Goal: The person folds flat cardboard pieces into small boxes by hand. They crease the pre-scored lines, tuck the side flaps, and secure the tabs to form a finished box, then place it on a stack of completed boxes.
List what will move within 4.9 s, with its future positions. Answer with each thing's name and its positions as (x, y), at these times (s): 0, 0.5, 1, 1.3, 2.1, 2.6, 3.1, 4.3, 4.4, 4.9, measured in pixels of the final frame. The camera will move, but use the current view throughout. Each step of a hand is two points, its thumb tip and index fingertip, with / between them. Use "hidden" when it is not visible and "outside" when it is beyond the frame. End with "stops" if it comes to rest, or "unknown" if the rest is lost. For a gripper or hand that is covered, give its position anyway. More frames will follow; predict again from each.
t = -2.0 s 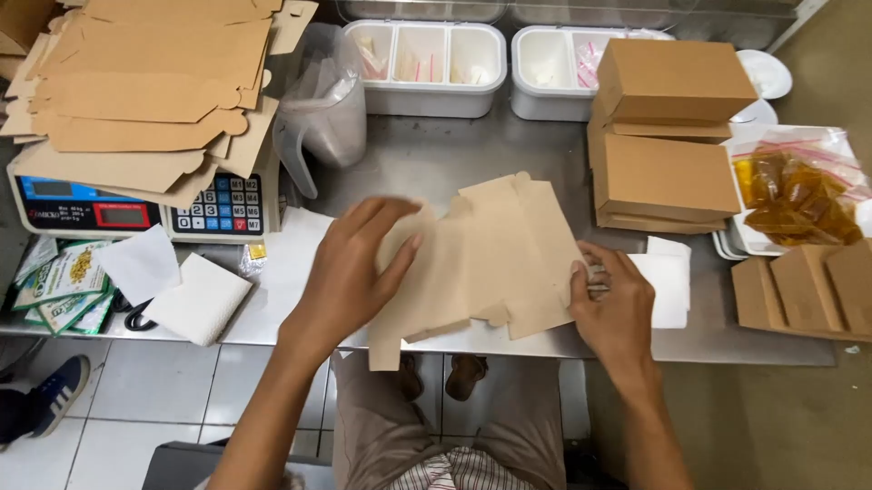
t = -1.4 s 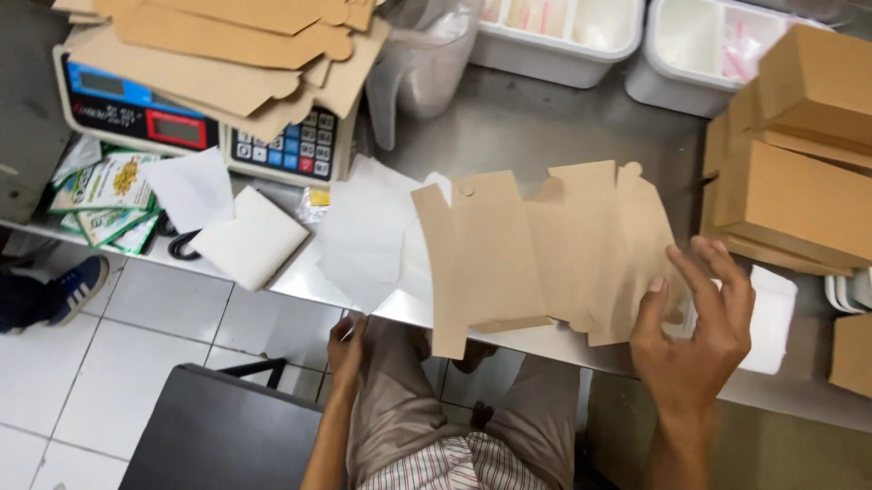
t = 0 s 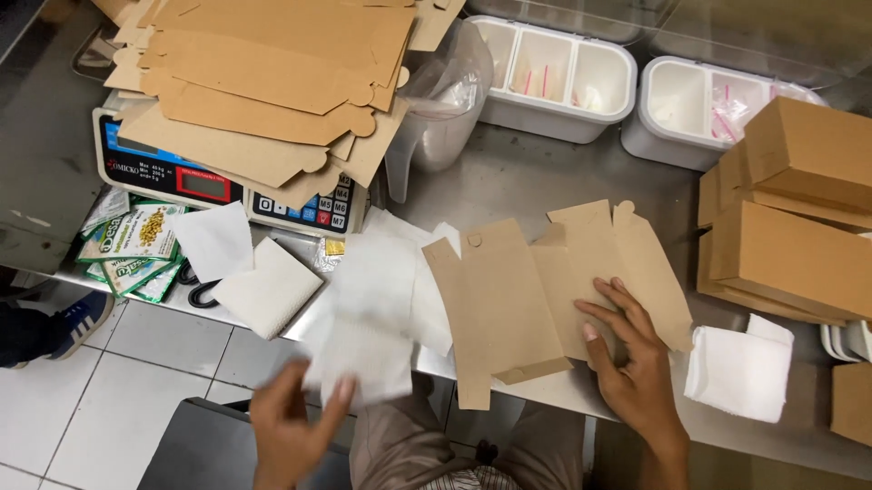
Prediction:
flat brown cardboard box blank: (548, 299) (554, 298) (559, 298) (567, 305) (564, 299) (579, 315) (573, 309) (589, 298) (573, 298) (564, 290)
folded white paper napkin: (360, 359) (371, 270) stops
left hand: (350, 381)/(323, 396) (433, 343)/(422, 329) (483, 241)/(478, 217) (508, 266)/(513, 259) (493, 262)/(512, 245) (513, 343)/(511, 325) (493, 317)/(490, 300) (637, 212)/(645, 202) (616, 235)/(656, 206) (603, 395)/(610, 355)
right hand: (587, 329)/(575, 305) (578, 347)/(555, 340) (571, 363)/(553, 325) (585, 343)/(569, 319) (591, 319)/(569, 310) (597, 314)/(578, 303) (599, 304)/(578, 300) (655, 383)/(671, 341) (650, 383)/(664, 343) (645, 386)/(626, 364)

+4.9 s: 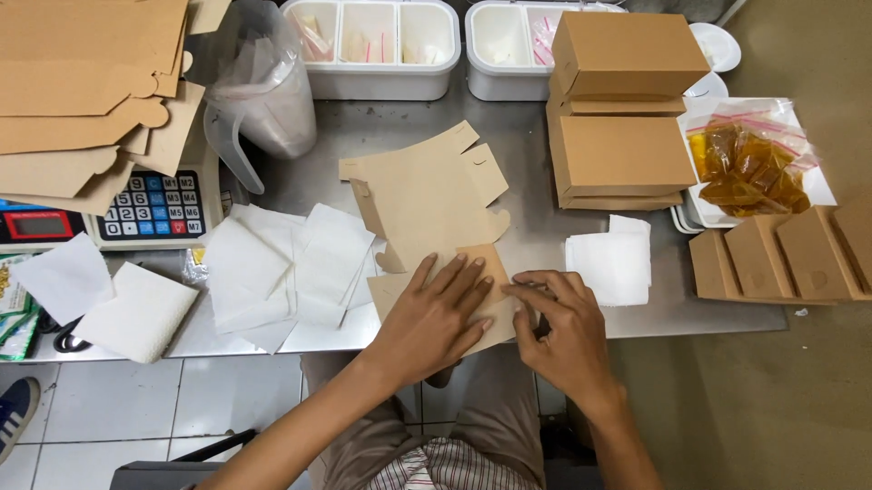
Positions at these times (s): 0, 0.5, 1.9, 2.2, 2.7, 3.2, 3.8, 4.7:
left hand: (487, 323)/(491, 287) (477, 333)/(476, 295) (455, 308)/(475, 293) (470, 303)/(496, 271) (473, 284)/(488, 245) (477, 283)/(489, 241) (473, 284)/(486, 248) (453, 312)/(482, 247)
right hand: (521, 305)/(502, 290) (495, 281)/(497, 268) (565, 341)/(557, 337) (507, 386)/(497, 377) (485, 368)/(489, 331) (478, 323)/(473, 295) (519, 277)/(539, 253) (444, 324)/(481, 281)

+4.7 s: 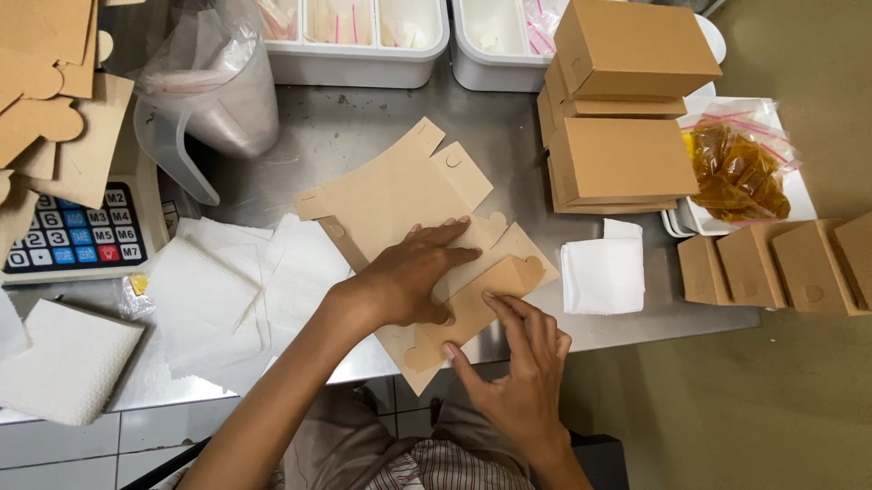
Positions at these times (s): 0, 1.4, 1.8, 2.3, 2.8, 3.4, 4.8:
flat brown cardboard box blank: (420, 248) (431, 251) (430, 256) (413, 251) (399, 279) (375, 296) (368, 297)
left hand: (447, 325)/(475, 253) (449, 324)/(473, 253) (449, 322)/(464, 265) (347, 388)/(322, 351) (356, 405)/(300, 392) (481, 342)/(458, 281) (440, 336)/(460, 293)
right hand: (445, 346)/(485, 299) (458, 347)/(487, 295) (485, 347)/(451, 300) (527, 294)/(497, 293) (587, 243)/(643, 298) (529, 282)/(508, 259) (473, 292)/(493, 236)

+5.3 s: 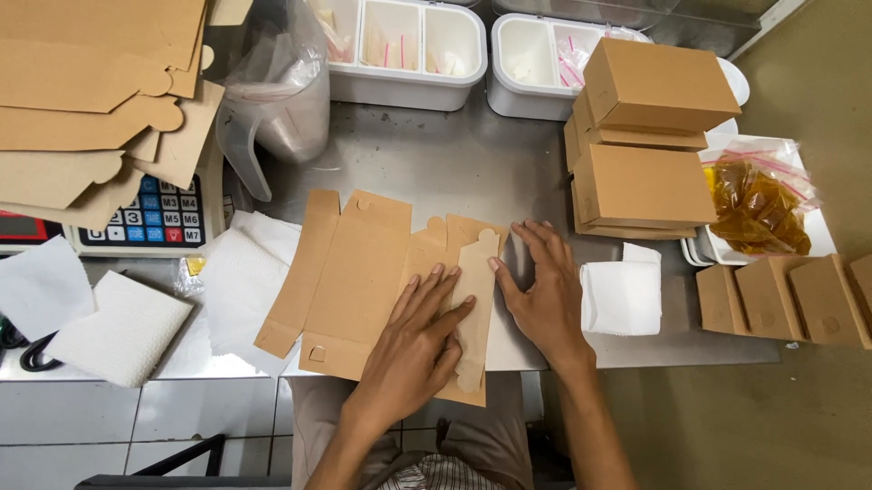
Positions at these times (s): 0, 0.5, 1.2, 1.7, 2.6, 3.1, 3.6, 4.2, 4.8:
flat brown cardboard box blank: (388, 293) (390, 298) (389, 296) (390, 295) (395, 300) (396, 304) (435, 319) (437, 269) (441, 262)
left hand: (458, 334)/(476, 299) (457, 338)/(477, 303) (454, 338)/(478, 301) (451, 337)/(478, 304) (445, 333)/(442, 264) (408, 379)/(408, 316) unknown
right hand: (495, 263)/(513, 226) (483, 328)/(497, 278) (489, 304)/(507, 256) (496, 272)/(515, 231) (485, 335)/(478, 284) (510, 328)/(490, 324) (601, 263)/(623, 241) (530, 334)/(550, 311) (484, 388)/(494, 349)

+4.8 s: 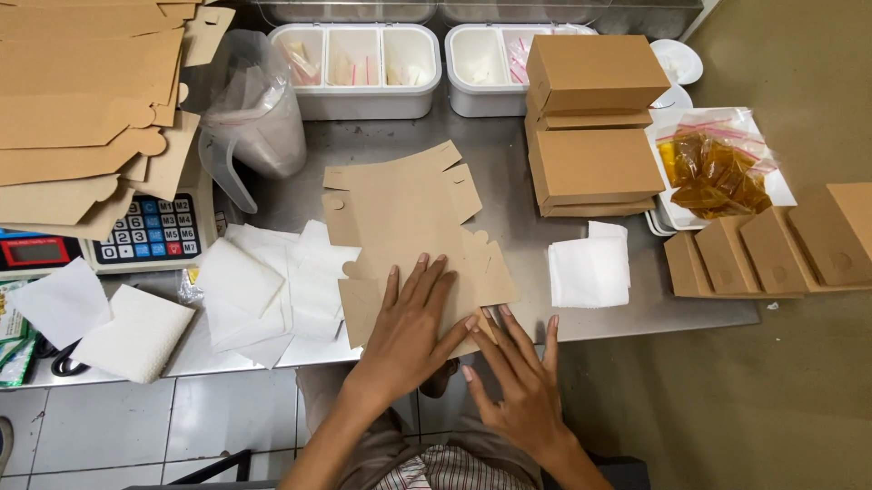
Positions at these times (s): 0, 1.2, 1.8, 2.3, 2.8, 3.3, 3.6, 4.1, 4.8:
left hand: (473, 320)/(456, 274) (463, 312)/(451, 264) (463, 315)/(451, 265) (463, 318)/(451, 266) (463, 314)/(451, 263) (463, 312)/(450, 263) (462, 314)/(450, 264) (462, 317)/(450, 264) (417, 340)/(436, 319)
right hand: (466, 365)/(471, 327) (482, 313)/(503, 322) (482, 318)/(497, 322) (488, 337)/(490, 319) (480, 311)/(494, 312) (476, 299)/(496, 313) (483, 320)/(488, 308) (485, 327)/(486, 299) (481, 303)/(491, 292)

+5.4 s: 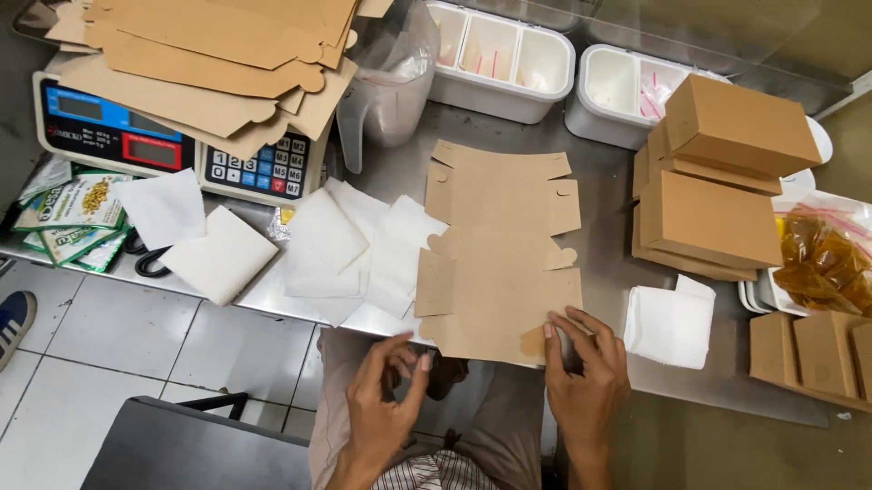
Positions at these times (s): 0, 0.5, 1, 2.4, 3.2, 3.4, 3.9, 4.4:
flat brown cardboard box blank: (499, 255) (498, 255) (498, 245) (494, 237) (494, 241) (495, 242) (496, 248) (545, 231)
left hand: (426, 361)/(415, 338) (458, 361)/(459, 335) (487, 371)/(493, 342) (475, 321)/(475, 288) (479, 351)/(475, 276) (476, 335)/(474, 276) (469, 362)/(478, 346) (498, 240)/(505, 239)
right hand: (549, 326)/(552, 316) (544, 323)/(544, 305) (492, 331)/(521, 288) (490, 327)/(519, 281) (490, 326)/(519, 283) (494, 325)/(519, 284) (588, 354)/(553, 320) (617, 352)/(620, 285)

